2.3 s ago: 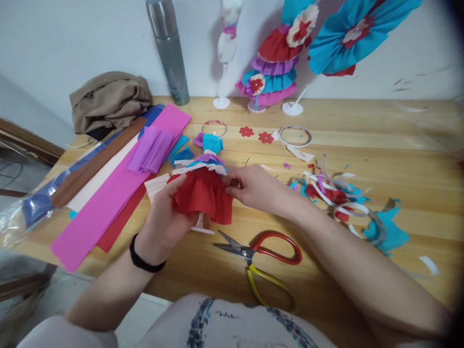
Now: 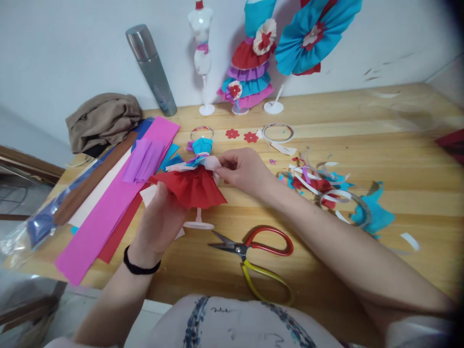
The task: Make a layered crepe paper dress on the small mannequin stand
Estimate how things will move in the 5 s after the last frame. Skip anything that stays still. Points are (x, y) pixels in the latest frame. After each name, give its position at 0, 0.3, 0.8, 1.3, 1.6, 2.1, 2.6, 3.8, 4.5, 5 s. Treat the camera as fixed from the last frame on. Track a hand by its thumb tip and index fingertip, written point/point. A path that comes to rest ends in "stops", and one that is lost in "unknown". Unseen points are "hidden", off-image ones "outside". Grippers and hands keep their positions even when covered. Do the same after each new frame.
small mannequin in red-skirted crepe paper dress: (197, 179) (198, 184) (195, 187) (196, 187) (197, 187) (196, 189) (197, 191) (198, 197) (196, 202) (197, 201)
right hand: (214, 167)/(218, 178) (211, 175)/(214, 183) (208, 175)/(216, 185) (205, 179)/(212, 189) (208, 178)/(215, 188) (219, 179)/(220, 186) (219, 179)/(207, 179) (208, 190)/(212, 201) (205, 189)/(213, 201) (202, 188)/(204, 198)

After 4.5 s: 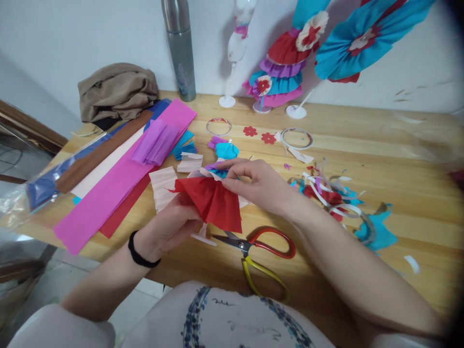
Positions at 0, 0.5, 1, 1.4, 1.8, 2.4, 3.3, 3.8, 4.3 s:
small mannequin in red-skirted crepe paper dress: (212, 191) (212, 191) (212, 193) (211, 197) (212, 196) (219, 197) (214, 202) (211, 202) (212, 198)
left hand: (213, 214)/(211, 196) (217, 183)/(217, 180) unknown
right hand: (222, 180)/(230, 193) (220, 179)/(221, 189) (221, 191)/(223, 201) (241, 197)/(233, 207) (246, 191)/(235, 200) (254, 187)/(249, 202) (214, 211)/(229, 211) (209, 199)/(224, 208) (200, 187)/(201, 195)

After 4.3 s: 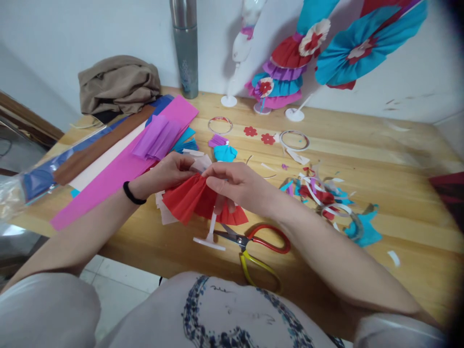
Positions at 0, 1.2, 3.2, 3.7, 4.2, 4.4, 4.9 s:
left hand: (208, 176)/(201, 179) (184, 182)/(196, 165) unknown
right hand: (203, 182)/(204, 190) (203, 174)/(189, 181) (219, 190)/(221, 200) (211, 187)/(212, 197) (213, 191)/(216, 199) (215, 192)/(218, 200) (210, 193)/(212, 192)

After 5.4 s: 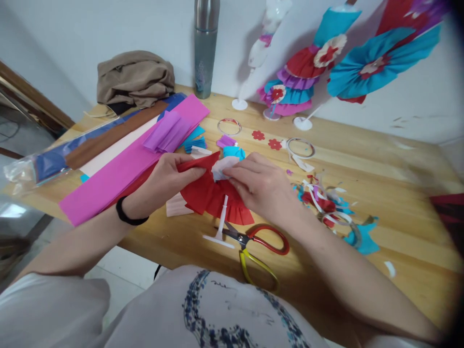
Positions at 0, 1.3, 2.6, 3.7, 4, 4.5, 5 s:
left hand: (210, 170)/(208, 173) (204, 189)/(215, 184) (206, 182)/(206, 186) (207, 184)/(213, 184) (207, 187)/(207, 190) (206, 187)/(209, 191) (204, 188)/(204, 195)
right hand: (230, 177)/(219, 181) (219, 186)/(215, 192) (220, 187)/(213, 188) (223, 186)/(218, 189) (223, 185)/(221, 190) (222, 187)/(219, 191) (221, 187)/(217, 192)

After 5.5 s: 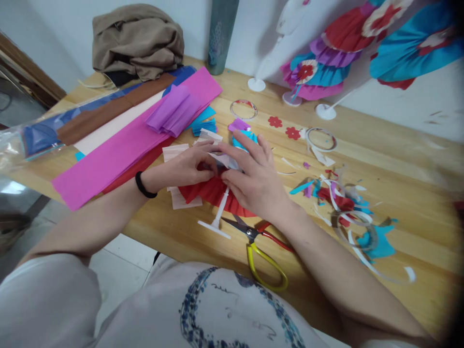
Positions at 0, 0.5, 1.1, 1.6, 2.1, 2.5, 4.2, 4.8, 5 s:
left hand: (214, 172)/(217, 181) (211, 171)/(211, 180) (208, 169)/(212, 179) (209, 168)/(210, 178) (206, 168)/(209, 177) (209, 168)/(213, 179) (209, 167)/(211, 171) (218, 167)/(221, 164) (219, 169)/(221, 161)
right hand: (226, 174)/(223, 182) (227, 174)/(227, 179) (227, 176)/(228, 179) (228, 175)/(223, 181) (229, 177)/(226, 185) (228, 178)/(224, 184) (238, 168)/(226, 174) (222, 169)/(215, 170) (224, 173)/(216, 170)

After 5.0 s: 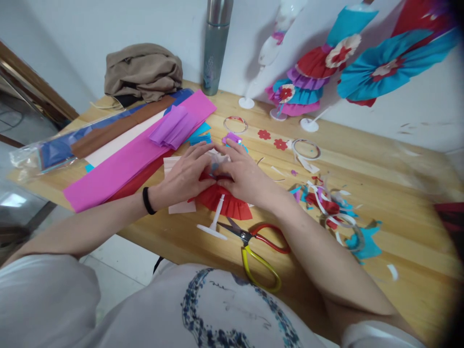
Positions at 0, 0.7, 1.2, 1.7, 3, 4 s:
left hand: (214, 178)/(216, 170) (215, 183)/(212, 182) (196, 174)/(195, 161) (190, 174)/(194, 176) (198, 157)/(201, 161) (196, 175)/(195, 174)
right hand: (219, 181)/(212, 179) (218, 181)/(211, 187) (219, 177)/(210, 183) (220, 183)/(203, 164) (214, 182)/(208, 186) (219, 181)/(209, 179)

